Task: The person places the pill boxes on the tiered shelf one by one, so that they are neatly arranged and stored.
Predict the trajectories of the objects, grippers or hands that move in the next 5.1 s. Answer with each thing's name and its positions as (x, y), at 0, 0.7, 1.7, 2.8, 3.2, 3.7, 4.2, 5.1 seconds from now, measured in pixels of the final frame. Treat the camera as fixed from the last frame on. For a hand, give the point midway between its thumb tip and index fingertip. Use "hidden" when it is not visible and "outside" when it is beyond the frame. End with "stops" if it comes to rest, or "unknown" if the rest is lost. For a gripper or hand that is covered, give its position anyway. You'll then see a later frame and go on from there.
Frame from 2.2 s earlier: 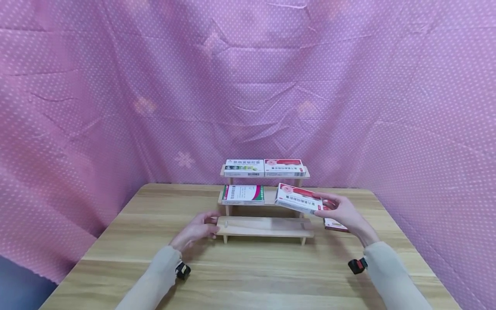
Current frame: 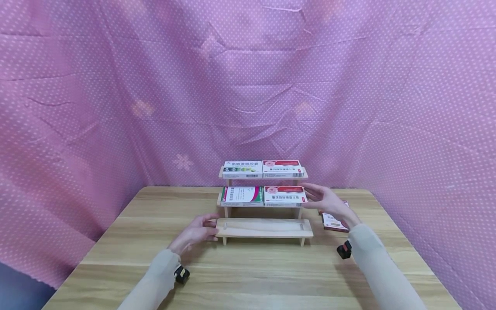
white pill box with magenta arcs: (335, 222) (335, 222) (335, 222) (339, 224) (338, 226) (336, 226) (334, 223) (325, 223)
right hand: (300, 194) (318, 199) (338, 218) (341, 228) (340, 231) (340, 232) (340, 228) (334, 227)

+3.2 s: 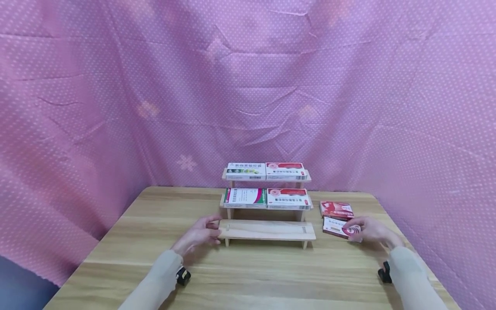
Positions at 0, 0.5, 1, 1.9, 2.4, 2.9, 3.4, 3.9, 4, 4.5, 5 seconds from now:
white pill box with magenta arcs: (342, 228) (340, 228) (338, 226) (329, 225) (316, 224) (304, 228) (288, 228) (275, 228) (273, 227) (262, 228) (252, 229)
right hand: (343, 234) (343, 235) (343, 232) (337, 230) (325, 231) (310, 233) (295, 232) (281, 233) (279, 233) (267, 232) (258, 231)

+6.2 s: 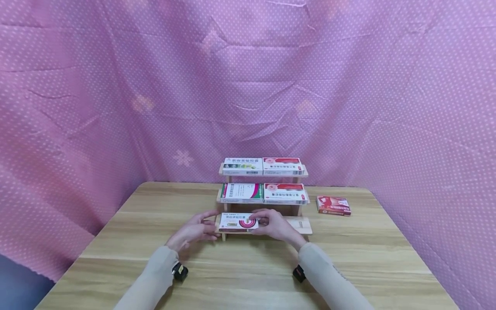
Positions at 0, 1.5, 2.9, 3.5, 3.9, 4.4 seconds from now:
right hand: (246, 225) (250, 221) (291, 223) (311, 216) (322, 209) (331, 208)

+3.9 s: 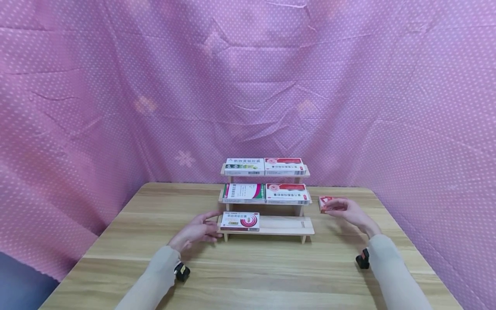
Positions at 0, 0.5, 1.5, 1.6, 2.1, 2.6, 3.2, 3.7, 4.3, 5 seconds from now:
small red pill box: (335, 205) (335, 205) (333, 209) (333, 211) (333, 215) (332, 219) (329, 220) (319, 222) (305, 221) (294, 223)
right hand: (324, 209) (333, 208) (330, 214) (331, 216) (332, 221) (333, 224) (334, 227) (326, 225) (313, 223) (298, 226)

